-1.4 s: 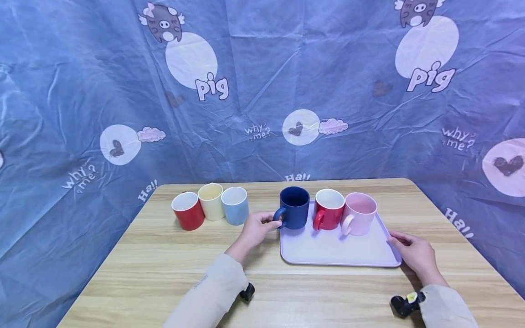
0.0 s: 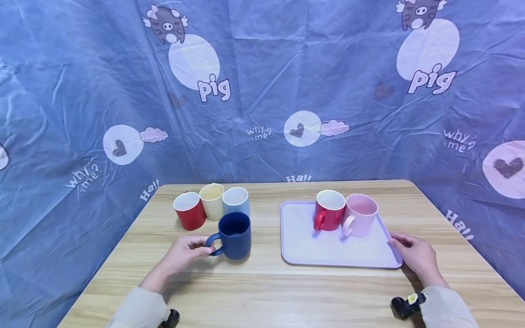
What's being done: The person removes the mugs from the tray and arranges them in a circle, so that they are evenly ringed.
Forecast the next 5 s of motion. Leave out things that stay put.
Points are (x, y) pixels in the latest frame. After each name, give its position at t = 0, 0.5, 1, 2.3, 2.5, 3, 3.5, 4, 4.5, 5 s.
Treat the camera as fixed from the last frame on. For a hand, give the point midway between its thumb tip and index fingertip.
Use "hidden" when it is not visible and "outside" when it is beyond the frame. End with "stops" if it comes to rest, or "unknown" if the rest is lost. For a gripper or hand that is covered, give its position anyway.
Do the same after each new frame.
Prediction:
dark blue mug: (235, 235) (208, 237) (193, 239) (182, 235) stops
left hand: (216, 251) (187, 254) (171, 255) (162, 250) (162, 249) (164, 248) (163, 239) (151, 227) (152, 211) (187, 202)

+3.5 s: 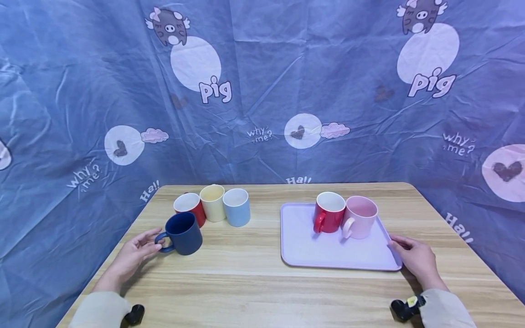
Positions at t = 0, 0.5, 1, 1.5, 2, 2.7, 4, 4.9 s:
left hand: (163, 240) (151, 227) (153, 212) (188, 203) (241, 201) (287, 209) (331, 225) (326, 225)

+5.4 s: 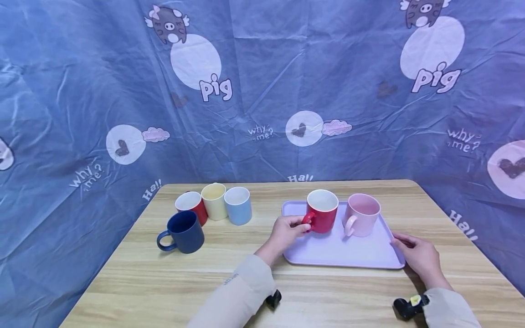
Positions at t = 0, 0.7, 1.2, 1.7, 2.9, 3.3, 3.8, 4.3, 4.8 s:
red mug with white interior: (322, 211) (302, 223) (275, 234) (251, 245) (211, 250) (206, 248) stops
left hand: (316, 226) (289, 237) (261, 248) (233, 259) (192, 265) (189, 264) (188, 263) stops

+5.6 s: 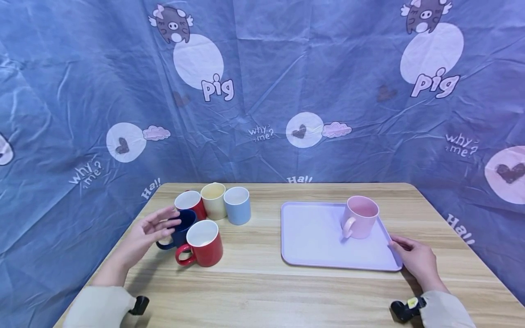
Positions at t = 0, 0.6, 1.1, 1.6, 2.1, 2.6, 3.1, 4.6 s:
left hand: (175, 221) (196, 181) (231, 166) (276, 175) (315, 198) (341, 215) (353, 224) (352, 228)

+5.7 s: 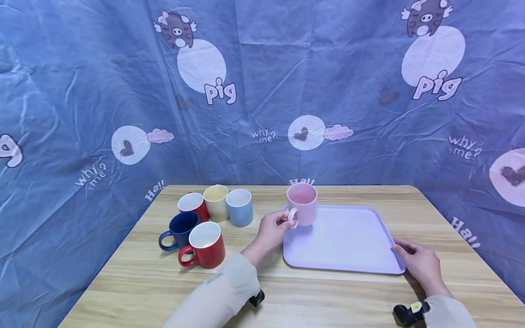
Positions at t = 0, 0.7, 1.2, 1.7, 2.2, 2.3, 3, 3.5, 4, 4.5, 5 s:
pink mug: (302, 204) (271, 216) (256, 223) (246, 228) (239, 229) (238, 229) stops
left hand: (300, 222) (269, 235) (257, 243) (251, 249) (246, 249) (245, 249) (243, 248) (243, 248) (243, 245) (245, 234) (246, 208)

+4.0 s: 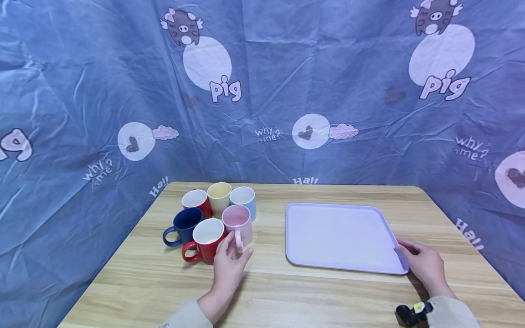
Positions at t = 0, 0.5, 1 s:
left hand: (246, 242) (249, 231) (250, 206)

